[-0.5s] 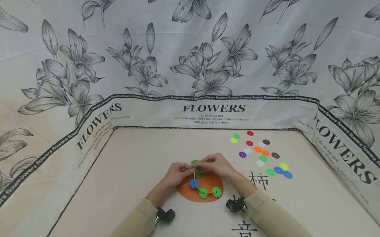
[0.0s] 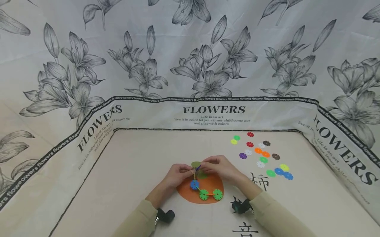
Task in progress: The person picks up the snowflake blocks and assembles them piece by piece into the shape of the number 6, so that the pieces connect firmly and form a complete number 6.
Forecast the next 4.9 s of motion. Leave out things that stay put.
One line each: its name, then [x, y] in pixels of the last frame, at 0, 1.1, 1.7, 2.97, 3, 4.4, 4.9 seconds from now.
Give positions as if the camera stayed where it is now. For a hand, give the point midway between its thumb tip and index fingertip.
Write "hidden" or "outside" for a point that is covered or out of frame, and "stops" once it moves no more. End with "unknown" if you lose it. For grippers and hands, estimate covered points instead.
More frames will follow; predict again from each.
purple snowflake block: [243, 156] [243, 155] [234, 157] [207, 161] [206, 161] [201, 163] [197, 167]
right hand: [208, 163] [248, 155] [240, 157] [213, 160] [213, 160] [208, 161] [205, 165]

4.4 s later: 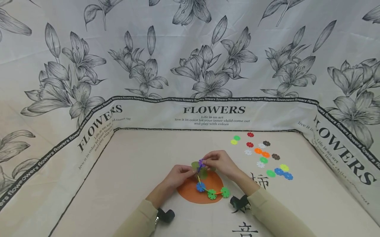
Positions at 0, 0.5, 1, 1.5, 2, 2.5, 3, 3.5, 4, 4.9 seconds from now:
white snowflake block: [248, 152] [248, 152] [248, 152] [248, 152] [248, 153] [245, 155] [229, 157] [214, 160] [204, 162] [200, 164]
right hand: [208, 161] [205, 165] [223, 156] [254, 150] [254, 151] [250, 153] [235, 155] [220, 158] [211, 160] [207, 163]

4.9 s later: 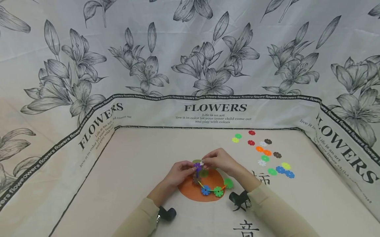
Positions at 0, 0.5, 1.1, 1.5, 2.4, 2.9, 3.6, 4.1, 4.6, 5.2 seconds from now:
white snowflake block: [262, 163] [262, 163] [262, 163] [262, 163] [262, 163] [262, 163] [260, 166] [252, 157] [225, 157] [209, 159]
right hand: [208, 161] [208, 161] [207, 162] [206, 164] [237, 157] [271, 162] [267, 165] [256, 158] [231, 155] [216, 159]

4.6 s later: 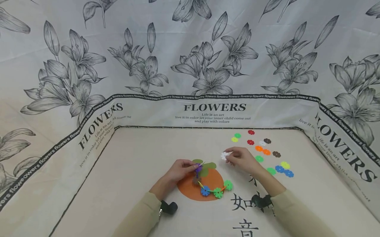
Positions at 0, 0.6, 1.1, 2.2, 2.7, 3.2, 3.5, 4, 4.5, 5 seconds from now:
dark blue snowflake block: [198, 175] [197, 175] [196, 176] [197, 180] stops
purple snowflake block: [199, 169] [199, 169] [198, 170] [195, 173] [194, 175] stops
white snowflake block: [201, 165] [201, 164] [200, 166] [197, 168] stops
white snowflake block: [224, 156] [209, 159] [206, 160] [201, 162] [200, 163] stops
green snowflake block: [259, 159] [259, 159] [259, 159] [259, 159] [259, 159] [259, 159] [259, 159] [258, 160] [253, 160] [231, 160]
right hand: [231, 155] [215, 158] [213, 159] [208, 160] [207, 161] [242, 153] [261, 152] [265, 157] [261, 159] [236, 158]

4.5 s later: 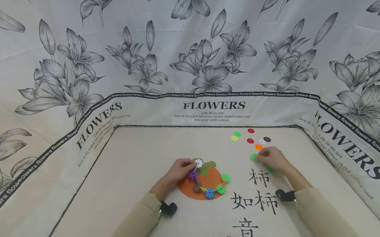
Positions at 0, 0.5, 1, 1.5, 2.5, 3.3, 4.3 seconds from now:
green snowflake block: [254, 157] [230, 156] [211, 160] [206, 163] stops
right hand: [261, 157] [236, 157] [219, 161] [214, 163] [212, 166] [211, 165] [258, 148]

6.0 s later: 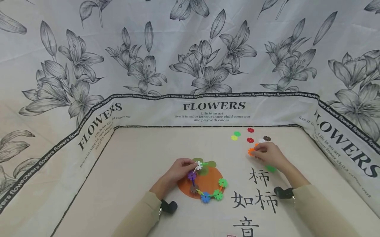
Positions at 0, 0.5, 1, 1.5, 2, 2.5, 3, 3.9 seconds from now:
white snowflake block: [195, 170] [195, 170] [195, 171] [194, 171] [194, 171] [193, 170] [191, 175] [190, 177]
white snowflake block: [199, 165] [199, 165] [198, 166] [198, 165] [198, 166] [198, 165] [194, 169] [193, 171]
green snowflake block: [205, 164] [205, 164] [205, 164] [204, 164] [204, 165] [203, 164] [199, 165] [198, 166]
orange snowflake block: [252, 151] [227, 158] [213, 162] [211, 162] [210, 163] [209, 162] [204, 162] [202, 164]
right hand: [257, 152] [233, 156] [220, 161] [218, 161] [216, 161] [215, 161] [211, 161] [261, 149]

